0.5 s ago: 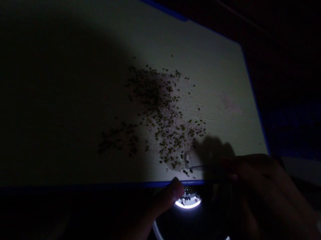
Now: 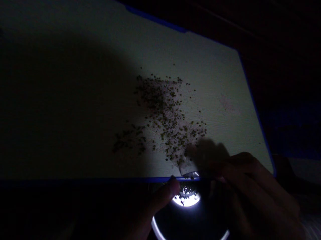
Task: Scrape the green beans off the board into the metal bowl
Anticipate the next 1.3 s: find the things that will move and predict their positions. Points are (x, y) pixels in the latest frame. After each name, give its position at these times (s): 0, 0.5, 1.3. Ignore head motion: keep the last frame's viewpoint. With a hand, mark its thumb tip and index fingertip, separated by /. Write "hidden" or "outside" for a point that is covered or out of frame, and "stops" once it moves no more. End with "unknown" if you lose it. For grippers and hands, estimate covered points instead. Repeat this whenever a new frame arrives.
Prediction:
metal bowl: hidden (191, 212) (189, 219)
small bunch of green beans: (189, 178) (186, 190) (182, 195)
right hand: (217, 178)/(207, 178) (230, 179)/(219, 172) (218, 174)/(209, 176)

